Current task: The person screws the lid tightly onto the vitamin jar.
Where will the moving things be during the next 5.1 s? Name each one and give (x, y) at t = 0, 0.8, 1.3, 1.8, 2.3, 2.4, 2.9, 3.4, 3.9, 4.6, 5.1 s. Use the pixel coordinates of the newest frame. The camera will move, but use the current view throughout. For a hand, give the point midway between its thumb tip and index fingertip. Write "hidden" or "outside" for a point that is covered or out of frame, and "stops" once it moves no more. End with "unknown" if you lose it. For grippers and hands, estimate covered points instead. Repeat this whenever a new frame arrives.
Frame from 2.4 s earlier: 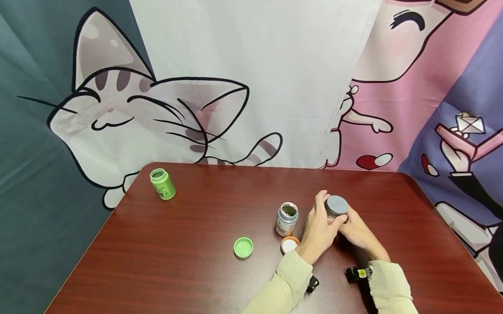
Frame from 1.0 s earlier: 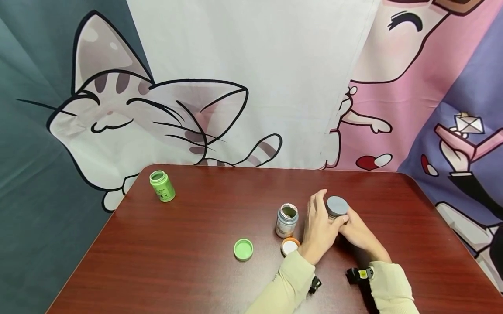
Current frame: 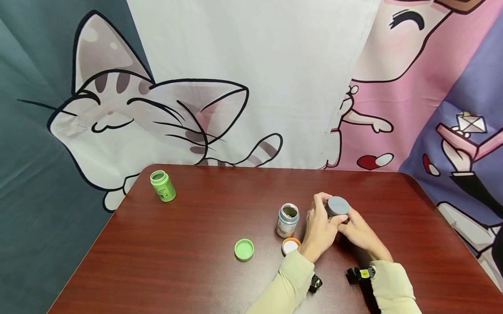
left hand: (339, 206) (338, 202) (339, 204) (340, 208) (338, 211) (339, 211) (343, 209) (354, 213) (320, 204) (291, 214) (292, 223)
right hand: (332, 214) (332, 215) (331, 212) (331, 212) (331, 214) (330, 213) (330, 213) (337, 208) (357, 193) (309, 228) (298, 250)

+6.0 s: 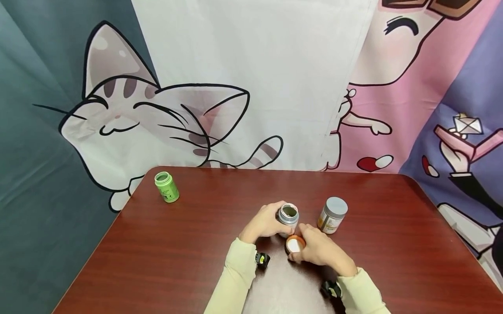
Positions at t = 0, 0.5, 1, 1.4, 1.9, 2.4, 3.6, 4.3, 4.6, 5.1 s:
gray jar lid with orange and white inside: (296, 244) (303, 233) (299, 217) (293, 215) (289, 211) stops
right hand: (293, 250) (299, 239) (295, 218) (287, 216) (281, 212) (283, 210) (288, 209) stops

